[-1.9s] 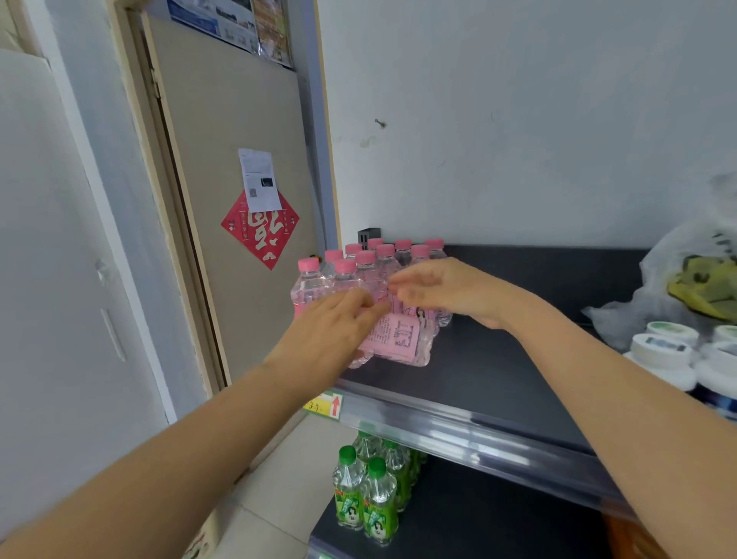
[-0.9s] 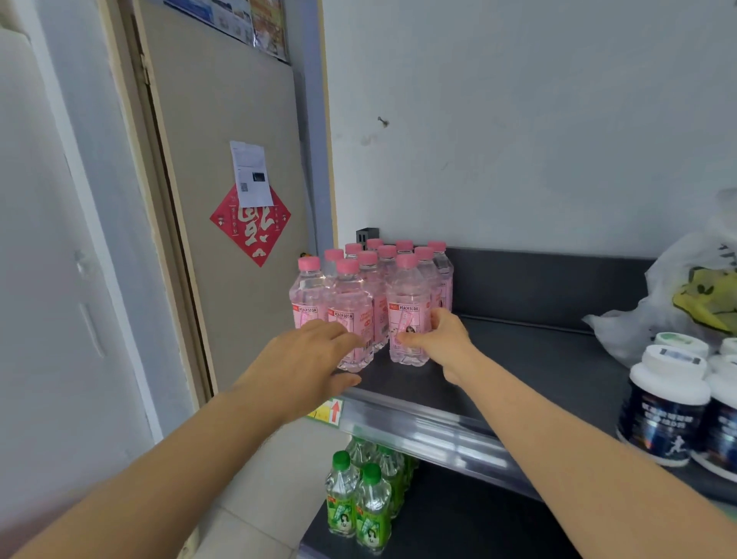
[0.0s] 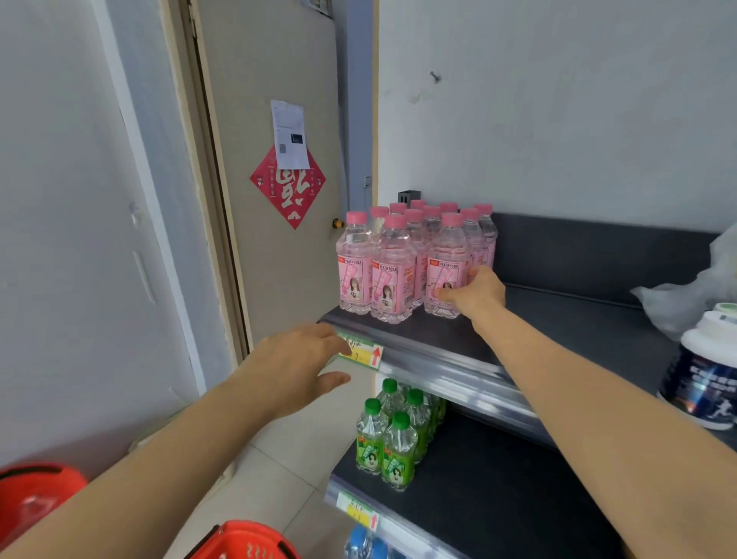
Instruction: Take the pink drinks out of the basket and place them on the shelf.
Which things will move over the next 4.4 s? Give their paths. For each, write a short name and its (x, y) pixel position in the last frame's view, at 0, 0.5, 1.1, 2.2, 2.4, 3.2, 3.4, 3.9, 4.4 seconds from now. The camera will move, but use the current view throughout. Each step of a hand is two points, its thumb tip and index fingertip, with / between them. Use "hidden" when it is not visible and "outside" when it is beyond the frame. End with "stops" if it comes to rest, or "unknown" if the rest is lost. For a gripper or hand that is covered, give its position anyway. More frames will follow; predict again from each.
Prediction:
left hand: (355, 370)/(359, 340) (264, 514)/(277, 468) outside outside outside outside outside outside outside
right hand: (433, 292)/(466, 276) (385, 393)/(395, 346) outside outside outside outside outside outside outside

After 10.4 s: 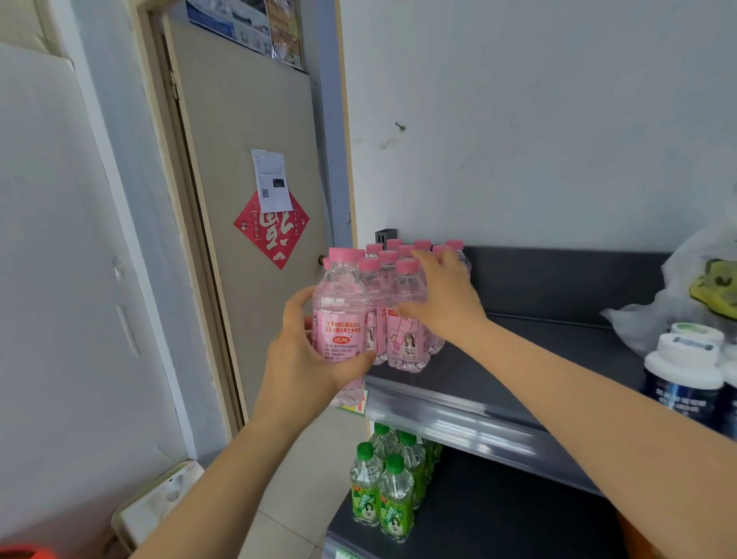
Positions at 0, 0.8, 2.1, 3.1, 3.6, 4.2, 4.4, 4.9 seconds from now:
pink drink bottle: (342, 326) (478, 332) (484, 296) (484, 284) (484, 284) hidden hidden hidden
left hand: (373, 359)/(327, 292) (463, 358)/(432, 295) (439, 357)/(428, 332) (324, 476)/(322, 434) outside outside outside outside
right hand: (392, 304)/(409, 246) (454, 282)/(465, 262) (483, 289)/(489, 236) (418, 350)/(426, 295) outside outside outside outside

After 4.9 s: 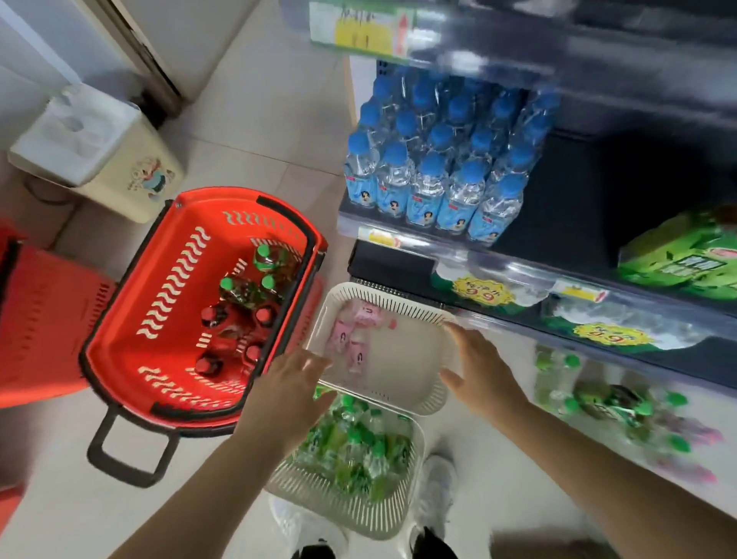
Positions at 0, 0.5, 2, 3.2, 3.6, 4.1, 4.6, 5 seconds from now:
pink drink bottle: (367, 315) (367, 315) (361, 331) (345, 320) (345, 323) (346, 322) (355, 320) (354, 330)
pink drink bottle: (356, 352) (356, 352) (356, 352) (356, 352) (353, 358) (367, 353) (382, 347) (394, 348)
left hand: (337, 385)/(331, 352) (355, 362)/(354, 340) (357, 317)/(350, 300) (348, 328)/(344, 302) (347, 329)/(343, 304) (349, 329)/(344, 303) (357, 329)/(350, 297) (359, 350)/(349, 300)
right hand: (436, 365)/(441, 315) (402, 354)/(408, 324) (382, 331)/(369, 321) (361, 336)/(371, 311) (343, 349)/(355, 318) (361, 357)/(360, 322) (379, 347)/(375, 318) (387, 350)/(396, 306)

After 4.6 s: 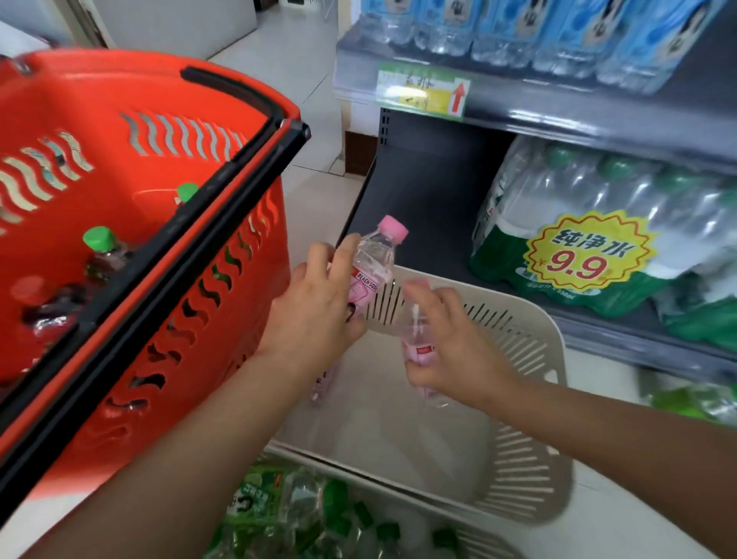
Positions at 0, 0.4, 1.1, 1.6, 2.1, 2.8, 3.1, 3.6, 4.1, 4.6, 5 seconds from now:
pink drink bottle: (364, 280) outside hidden hidden hidden hidden hidden hidden hidden hidden hidden
pink drink bottle: (424, 345) (642, 111) hidden hidden hidden hidden hidden hidden hidden hidden hidden
left hand: (363, 315)/(354, 233) (440, 202)/outside unknown
right hand: (407, 363)/(402, 288) (524, 235)/(579, 22) unknown

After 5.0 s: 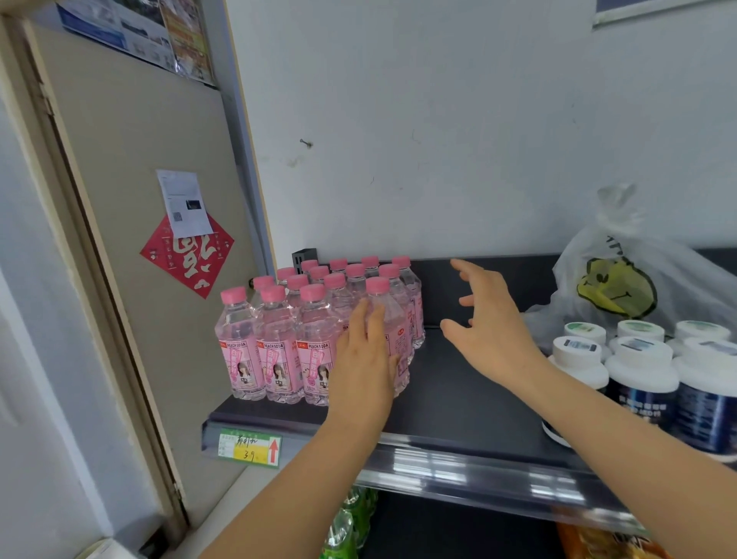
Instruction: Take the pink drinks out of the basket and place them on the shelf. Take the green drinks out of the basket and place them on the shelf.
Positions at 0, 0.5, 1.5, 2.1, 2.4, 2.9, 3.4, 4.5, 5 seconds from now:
pink drink bottle: (386, 334) (381, 328) (316, 377) hidden hidden hidden hidden hidden hidden
left hand: (394, 351)/(380, 302) (395, 372)/(386, 321) outside outside outside outside outside outside outside
right hand: (441, 318)/(450, 256) (449, 328)/(454, 269) outside/(311, 502) outside outside outside outside outside outside

